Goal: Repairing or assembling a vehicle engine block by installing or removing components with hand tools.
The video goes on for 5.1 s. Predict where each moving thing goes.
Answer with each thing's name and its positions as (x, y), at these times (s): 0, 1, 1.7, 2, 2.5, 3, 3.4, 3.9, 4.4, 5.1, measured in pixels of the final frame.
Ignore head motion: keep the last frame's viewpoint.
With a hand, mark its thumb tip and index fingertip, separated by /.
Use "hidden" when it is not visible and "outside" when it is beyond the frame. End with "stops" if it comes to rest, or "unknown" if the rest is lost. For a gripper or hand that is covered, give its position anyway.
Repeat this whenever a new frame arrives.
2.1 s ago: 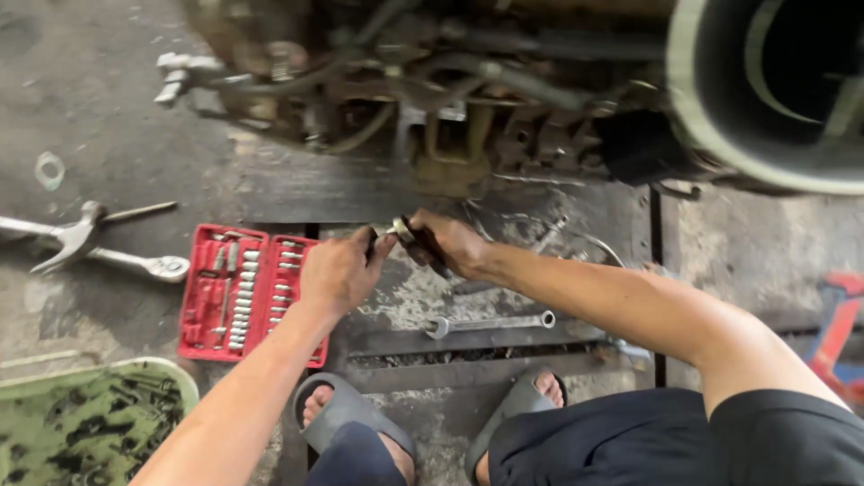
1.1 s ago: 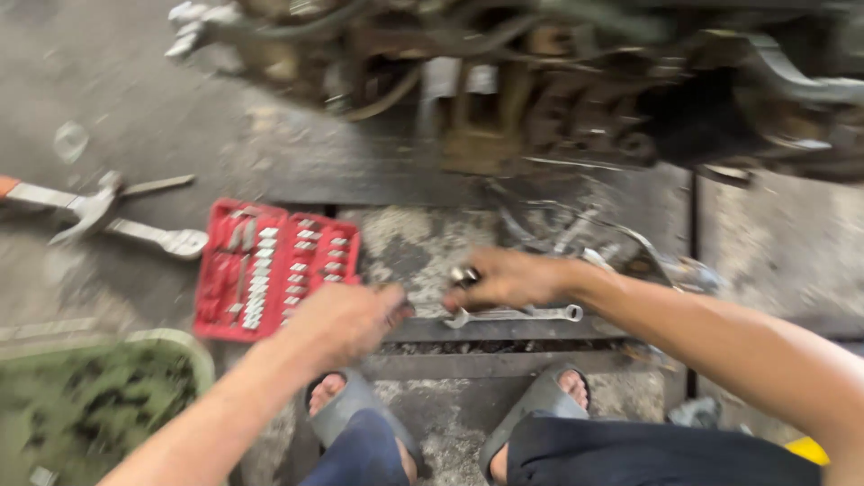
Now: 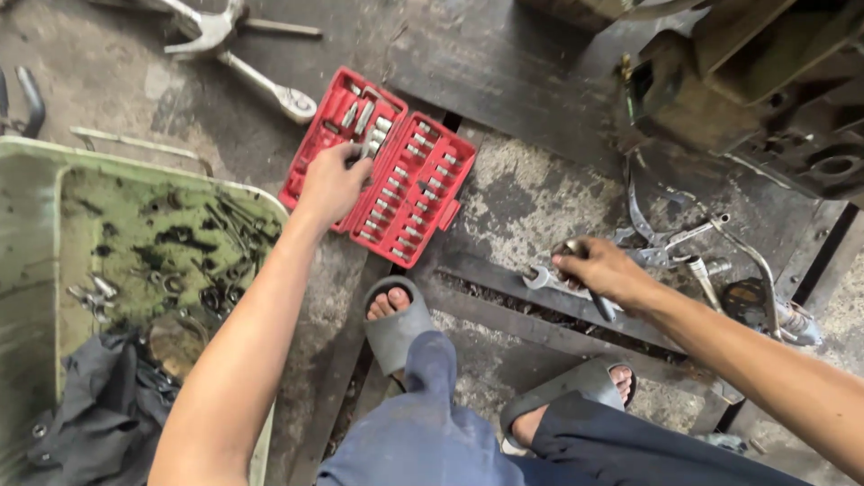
small ratchet wrench with black handle: (591, 282) (586, 290) (591, 294) (595, 293) (594, 293) (594, 286) (601, 294) (600, 294) (493, 265) (284, 153)
left hand: (365, 159)/(361, 154) (303, 143)/(291, 137) (306, 143)/(290, 140) (302, 149)/(288, 147) (296, 133)/(298, 133) (380, 188)/(379, 179) (400, 155)/(392, 155) (402, 158)/(372, 138) (486, 270)/(476, 253) (304, 116)/(301, 115)
right hand: (553, 262)/(557, 268) (553, 265)/(555, 274) (555, 270)/(556, 279) (557, 272)/(558, 280) (556, 272)/(558, 280) (557, 265)/(560, 273) (564, 275)/(565, 283) (571, 271)/(573, 276) (529, 289)/(521, 226) (563, 279)/(558, 269)

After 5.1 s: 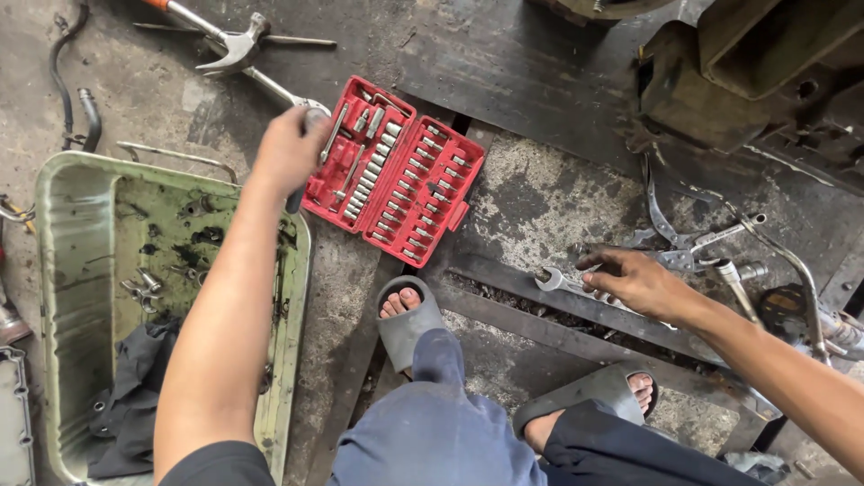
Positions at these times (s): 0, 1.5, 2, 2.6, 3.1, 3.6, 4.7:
small ratchet wrench with black handle: (305, 155) (326, 133) (363, 160) (369, 154) (417, 221) stops
bent metal dipstick tube with yellow ring handle: (765, 238) (765, 238) (765, 238) (765, 238) (765, 238) (787, 271) (642, 309)
left hand: (328, 120)/(326, 119) (351, 134)/(328, 116) (366, 145)/(354, 142) (374, 152)/(349, 150) (622, 237)/(602, 209) (745, 246)/(732, 233) (652, 324)/(627, 305)
right hand: (586, 279)/(582, 270) (591, 280)/(589, 278) (595, 281)/(596, 283) (610, 286)/(611, 274) (660, 278)/(668, 266) unknown

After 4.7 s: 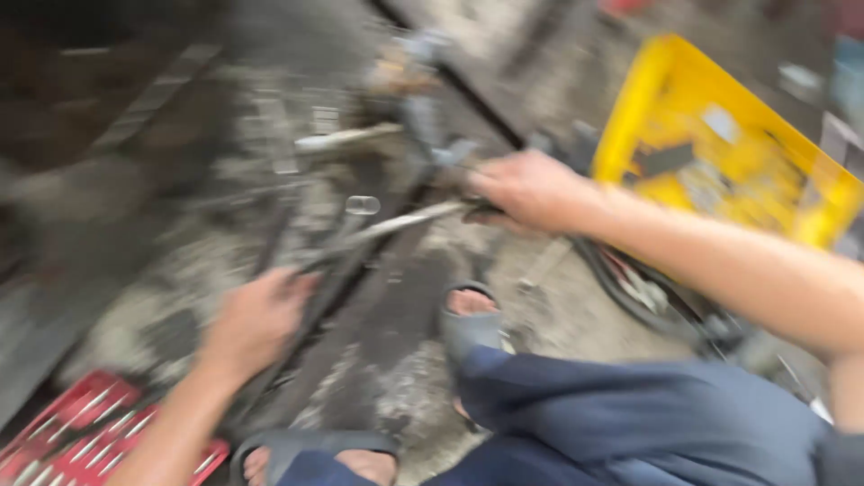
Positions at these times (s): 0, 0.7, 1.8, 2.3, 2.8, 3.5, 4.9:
bent metal dipstick tube with yellow ring handle: (321, 257) (222, 281) (178, 353) (154, 337) (135, 335) (112, 324) (134, 347)
dark grey rag: (567, 146) (535, 198) (349, 272) (262, 233) (223, 220) (202, 160) (314, 252)
left hand: (310, 281)/(299, 283) (179, 332)/(175, 343) (110, 443)/(112, 451) (102, 422)/(108, 426) (77, 432)/(97, 436) (54, 436)/(64, 437) (99, 406)/(82, 408)
right hand: (493, 207)/(502, 184) (557, 154)/(551, 153) (272, 272)/(284, 249) (246, 276)/(242, 243) (236, 272)/(166, 242) (207, 241)/(190, 212) (246, 207)/(255, 201)

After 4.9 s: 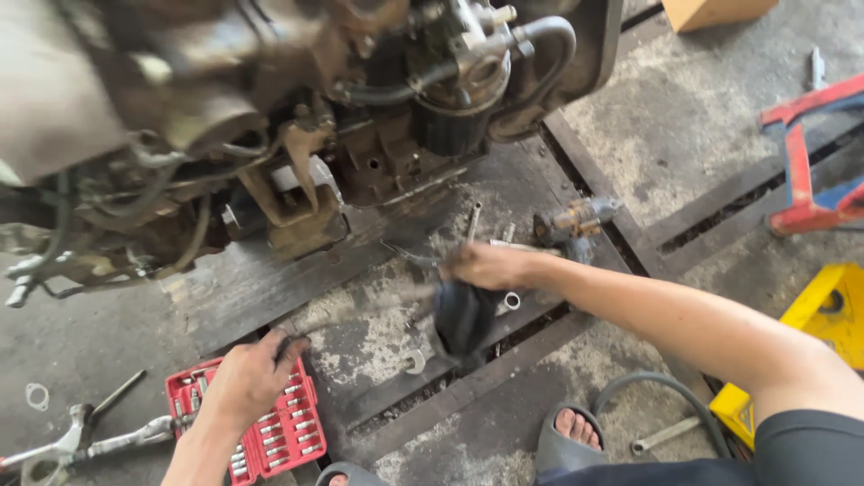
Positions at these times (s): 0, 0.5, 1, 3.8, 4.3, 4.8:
bent metal dipstick tube with yellow ring handle: (304, 332) (299, 326) (304, 304) (481, 283) (485, 286) (491, 282)
dark grey rag: (464, 311) (472, 264) (517, 254) (548, 254) stops
left hand: (301, 344)/(286, 344) (295, 337)/(282, 337) (302, 315)/(303, 322) unknown
right hand: (442, 260)/(444, 260) (468, 238)/(464, 234) (518, 236)/(504, 225) (478, 265)/(473, 280) (484, 262)/(479, 273) (493, 253)/(488, 268)

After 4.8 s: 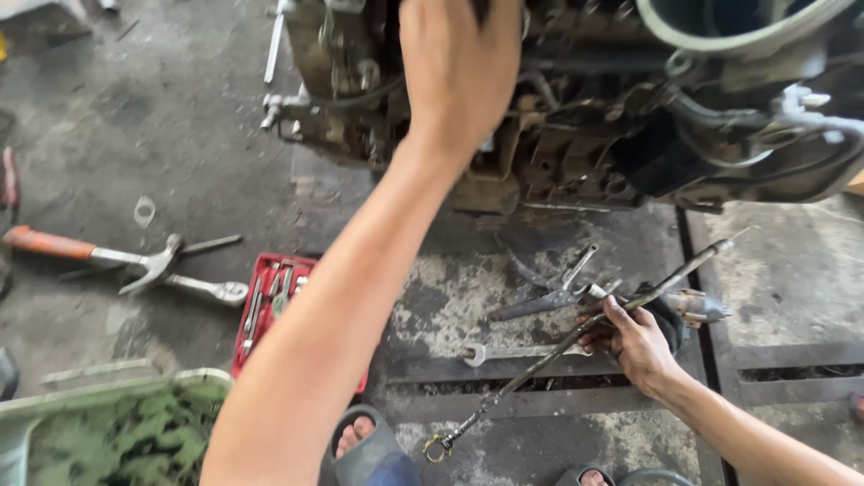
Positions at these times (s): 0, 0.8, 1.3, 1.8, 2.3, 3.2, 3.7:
bent metal dipstick tube with yellow ring handle: (594, 324) (668, 360) (667, 350) (678, 353) (714, 323) (857, 297) outside
right hand: (613, 299)/(595, 310) (757, 319)/(725, 326) (751, 309)/(718, 317) (764, 313)/(731, 320) outside (664, 399)/(641, 361) outside

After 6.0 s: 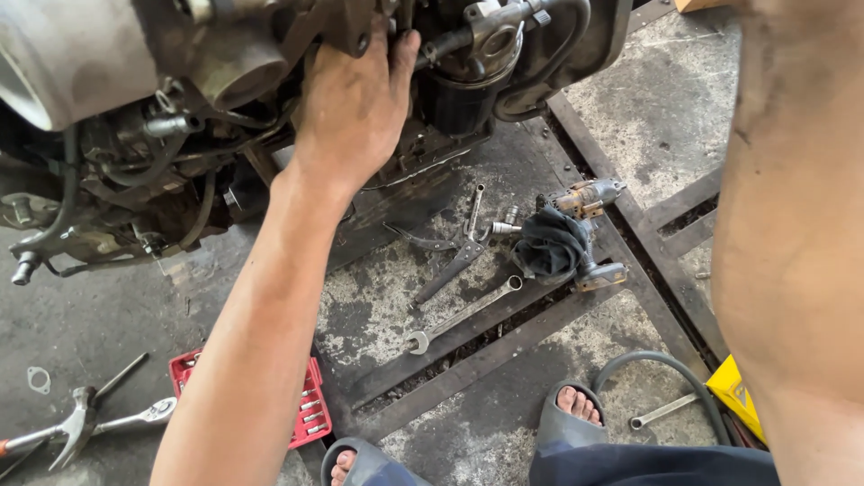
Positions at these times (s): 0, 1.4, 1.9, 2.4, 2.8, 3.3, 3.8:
bent metal dipstick tube with yellow ring handle: hidden hidden hidden (450, 12) outside hidden hidden
left hand: (411, 47)/(380, 26) (418, 41)/(380, 18) (412, 42)/(382, 31) (412, 43)/(399, 18) (436, 55)/(407, 18) (435, 33)/(417, 17) (420, 45)/(406, 40)
right hand: (843, 291)/(818, 276) (799, 155)/(770, 153) unknown

